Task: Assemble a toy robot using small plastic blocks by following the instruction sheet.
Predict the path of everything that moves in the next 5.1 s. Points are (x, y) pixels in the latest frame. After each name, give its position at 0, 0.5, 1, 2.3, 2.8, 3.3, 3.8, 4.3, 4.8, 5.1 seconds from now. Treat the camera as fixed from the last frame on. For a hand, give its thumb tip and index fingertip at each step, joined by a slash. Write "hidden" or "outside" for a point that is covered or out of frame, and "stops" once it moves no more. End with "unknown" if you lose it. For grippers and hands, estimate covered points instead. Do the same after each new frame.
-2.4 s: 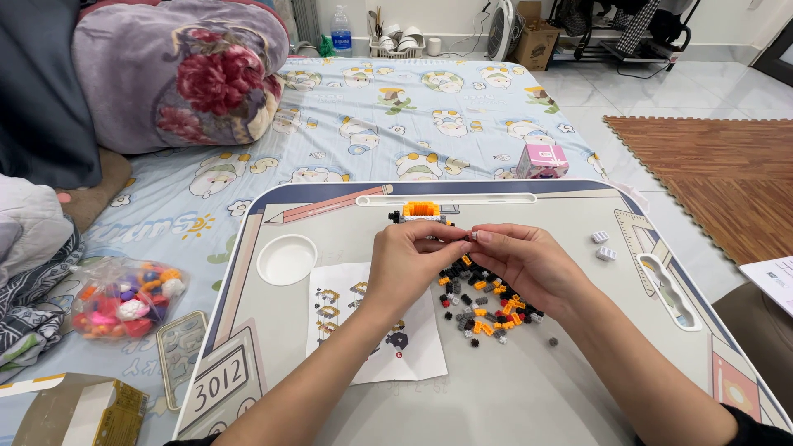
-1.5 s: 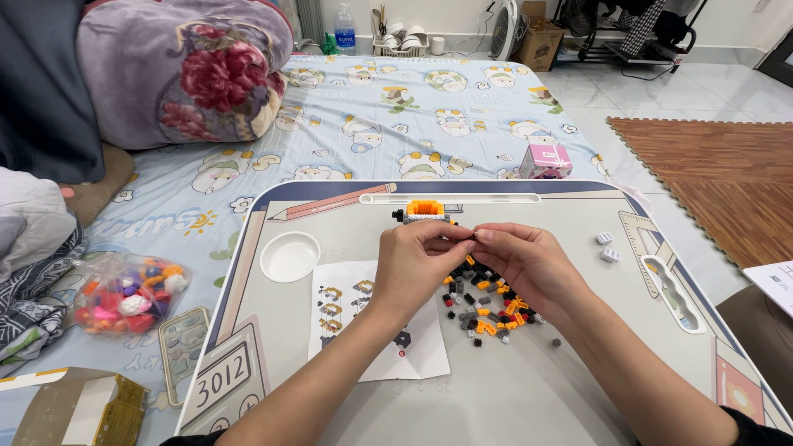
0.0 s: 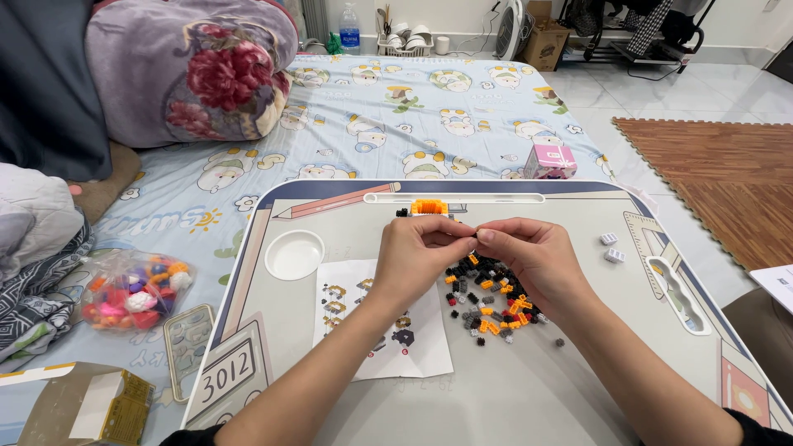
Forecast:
small gray block assembly: (477, 233) (471, 239) (472, 241) (473, 231) (472, 232) (447, 217) (450, 215) (453, 219) (467, 227) (475, 238)
tiny dark gray block: hidden hidden hidden hidden hidden hidden hidden (467, 262) (487, 234) (486, 233)
left hand: (472, 245)/(474, 232) (469, 249)/(469, 232) (471, 255)/(469, 237) (471, 241)/(468, 223) (475, 246)/(470, 227) (448, 227)/(442, 213) (448, 217)/(447, 206) (454, 227)/(452, 213) (465, 239)/(469, 222) (476, 250)/(478, 238)
right hand: (478, 234)/(476, 227) (475, 239)/(473, 230) (475, 243)/(474, 236) (474, 232)/(472, 223) (475, 237)/(471, 216) (466, 287)/(463, 286) (470, 289)/(468, 289) (476, 269)/(471, 258) (494, 237)/(487, 223) (493, 236)/(486, 225)

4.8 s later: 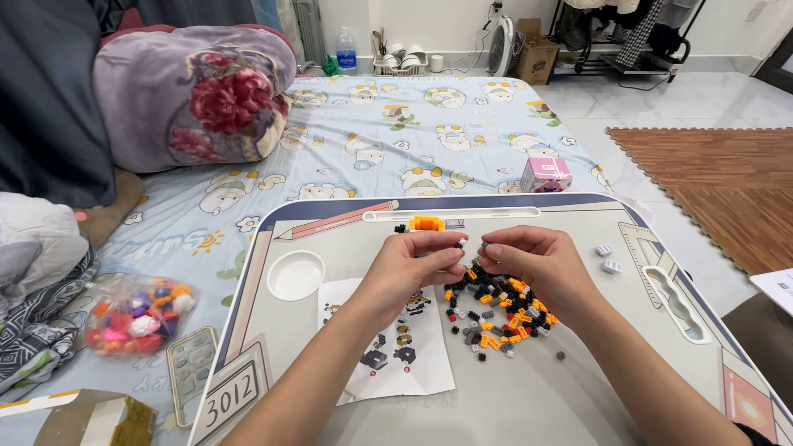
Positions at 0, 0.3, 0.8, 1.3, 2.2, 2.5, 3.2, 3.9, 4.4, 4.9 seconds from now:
small gray block assembly: (462, 243) (471, 254) (450, 232) (469, 254) stops
left hand: (461, 256)/(464, 238) (471, 265)/(473, 254) (450, 241)/(450, 233) (468, 258)/(469, 254) (473, 264)/(471, 260) (471, 266)/(471, 261) (474, 272)/(472, 263) (474, 265)/(470, 256) stops
right hand: (490, 252)/(482, 238) (488, 251)/(481, 240) (485, 252)/(479, 240) (482, 248)/(473, 244) (482, 248)/(474, 248) (481, 249)/(474, 249) (479, 256)/(475, 252) (477, 252)/(468, 248) (474, 250)/(466, 245) (471, 251)/(465, 245)

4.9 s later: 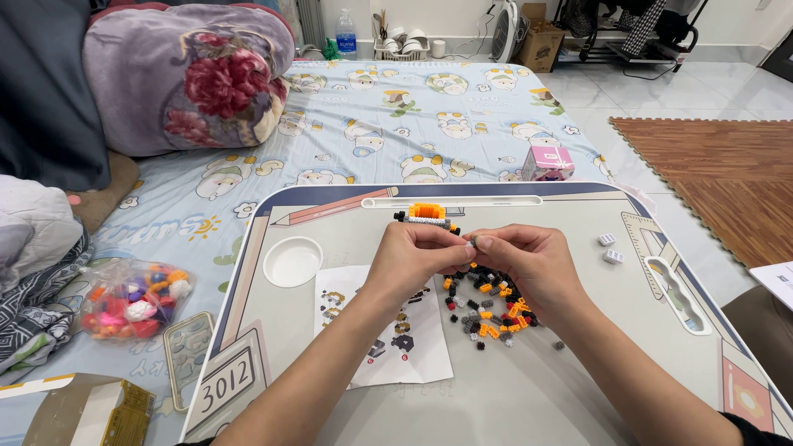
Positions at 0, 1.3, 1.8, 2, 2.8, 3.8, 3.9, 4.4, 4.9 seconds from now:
small gray block assembly: (472, 244) (460, 243) (458, 251) (459, 246) (455, 249) (454, 248) (454, 247) (463, 255) (462, 257)
tiny dark gray block: hidden hidden hidden hidden hidden (449, 310) (453, 300) (476, 254) (475, 248)
left hand: (477, 255)/(472, 244) (454, 248)/(456, 244) (453, 250)/(457, 249) (451, 252)/(457, 244) (449, 256)/(456, 244) (450, 253)/(458, 249) (451, 256)/(458, 248) (454, 265)/(463, 252) (450, 268)/(463, 249)
right hand: (472, 239)/(466, 233) (474, 246)/(467, 239) (476, 297)/(472, 288) (469, 307)/(462, 298) (469, 343)/(467, 334) (462, 318)/(456, 318) (465, 301)/(460, 298) (484, 264)/(477, 249) (483, 256)/(479, 243)

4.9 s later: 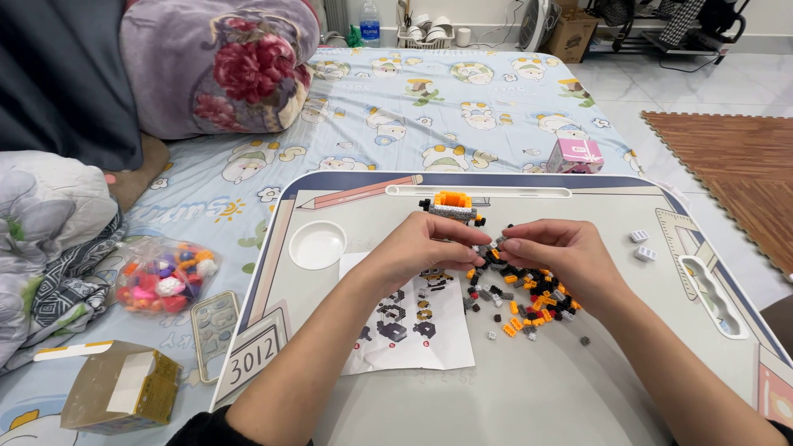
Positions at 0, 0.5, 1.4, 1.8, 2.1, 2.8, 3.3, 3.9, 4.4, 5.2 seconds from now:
small gray block assembly: (488, 248) (486, 238) (496, 238) (497, 239) (493, 237) (490, 245) (482, 232) (482, 234) (494, 239) (498, 247)
tiny dark gray block: (468, 304) (468, 304) (468, 304) (468, 304) (468, 304) (468, 304) (469, 304) (501, 250) (503, 241) (505, 244)
left hand: (476, 259)/(489, 240) (479, 245)/(483, 227) (489, 244)/(488, 230) (490, 246)/(489, 230) (487, 243)/(483, 227) (483, 251)/(486, 237) (479, 239)/(480, 226) (479, 241)/(478, 226) (491, 253)/(491, 230) (494, 260)/(497, 237)
right hand: (508, 248)/(504, 235) (503, 237)/(492, 231) (507, 232)/(497, 229) (508, 233)/(500, 231) (503, 237)/(498, 224) (493, 256)/(491, 248) (481, 311)/(475, 303) (509, 257)/(502, 241) (509, 244)/(497, 238) (509, 247)/(502, 245)

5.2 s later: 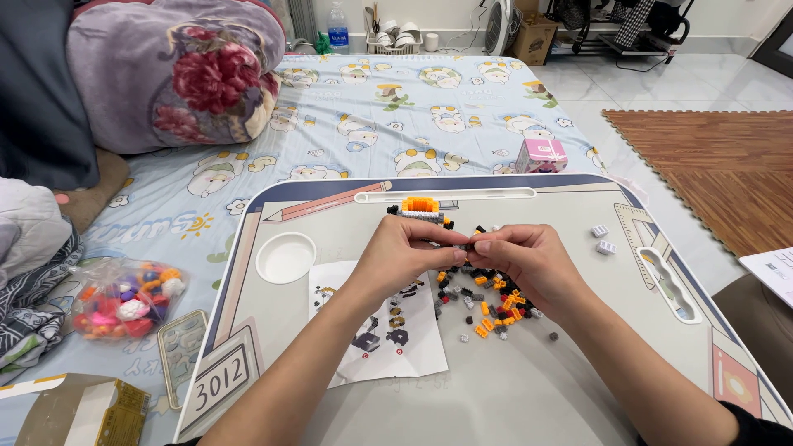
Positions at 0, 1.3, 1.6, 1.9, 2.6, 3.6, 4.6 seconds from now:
right hand: (478, 246)/(471, 244) (476, 245)/(471, 237) (478, 245)/(475, 241) (476, 245)/(471, 243) (483, 235)/(477, 228) (478, 235)/(468, 229) (461, 243)/(456, 233)

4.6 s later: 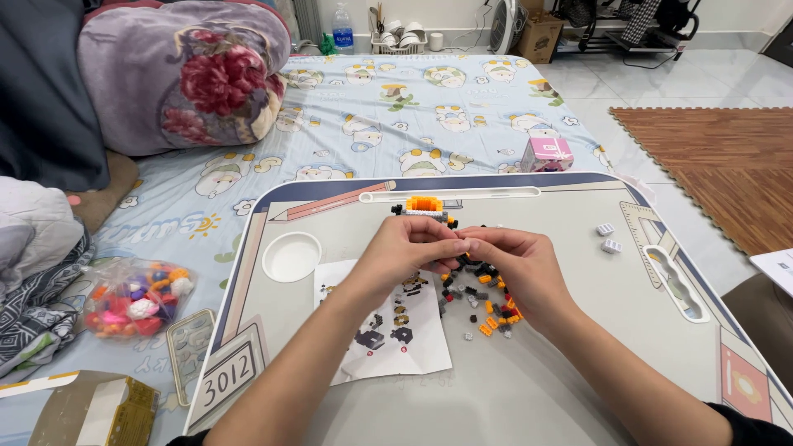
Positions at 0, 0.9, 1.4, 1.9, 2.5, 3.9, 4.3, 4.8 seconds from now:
small gray block assembly: (467, 240) (449, 237) (449, 239) (452, 236) (459, 245) (468, 237) stops
tiny light gray block: (481, 296) (481, 296) (469, 297) (458, 297) (468, 256) hidden hidden hidden
left hand: (464, 250)/(462, 243) (446, 244)/(448, 242) (445, 244)/(449, 246) (449, 245)/(452, 229) (452, 253)/(457, 241) (460, 253)/(461, 235) stops
right hand: (464, 244)/(459, 234) (481, 275)/(472, 267) (470, 308)/(467, 307) (465, 307)/(458, 297) (480, 263)/(470, 251) (485, 233)/(475, 224) stops

